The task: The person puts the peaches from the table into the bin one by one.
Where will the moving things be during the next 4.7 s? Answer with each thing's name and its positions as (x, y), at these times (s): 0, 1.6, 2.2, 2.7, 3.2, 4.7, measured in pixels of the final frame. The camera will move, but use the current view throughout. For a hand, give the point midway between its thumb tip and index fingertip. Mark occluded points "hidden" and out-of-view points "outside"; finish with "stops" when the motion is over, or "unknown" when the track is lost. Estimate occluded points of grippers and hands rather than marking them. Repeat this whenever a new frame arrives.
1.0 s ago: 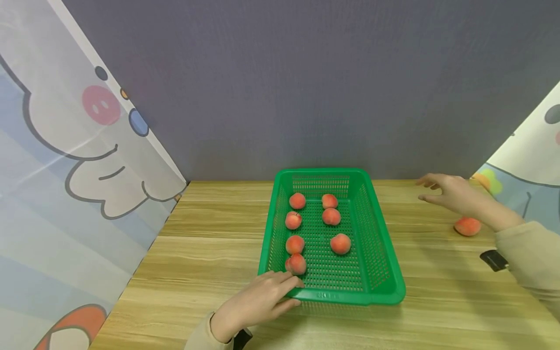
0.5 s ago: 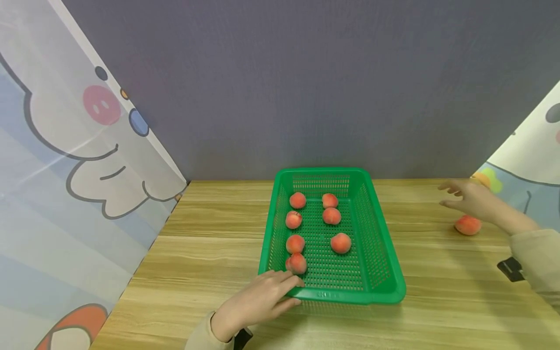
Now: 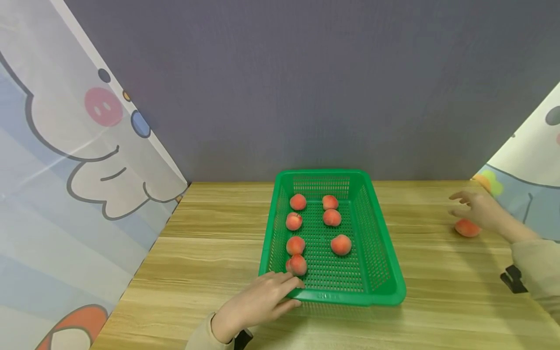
red-orange peach: (467, 227) (466, 227) (465, 226) (464, 226) (463, 218) (438, 194)
right hand: (457, 206) (469, 227) unknown

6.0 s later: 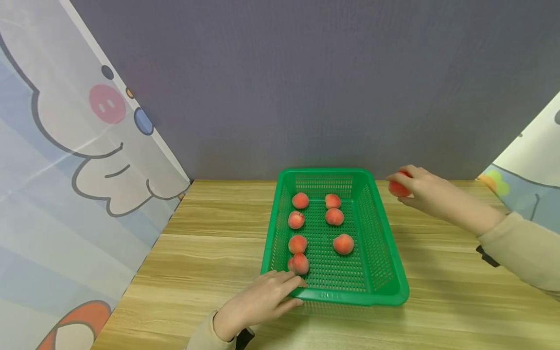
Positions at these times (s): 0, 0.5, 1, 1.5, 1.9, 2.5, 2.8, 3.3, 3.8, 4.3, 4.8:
red-orange peach: (401, 186) (375, 196) (349, 214) (336, 235) (332, 248) (331, 260) (332, 263) (333, 264) (334, 265) stops
right hand: (400, 192) (375, 204) (350, 225) (335, 244) (332, 258) (331, 270) (332, 272) (330, 270) (326, 268) stops

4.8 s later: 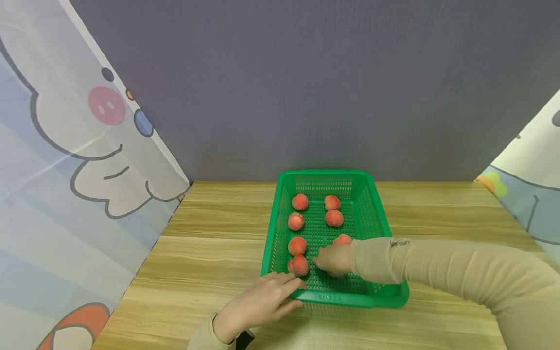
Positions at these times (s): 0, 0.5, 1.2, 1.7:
right hand: (325, 273) (325, 272) (326, 269) (324, 258)

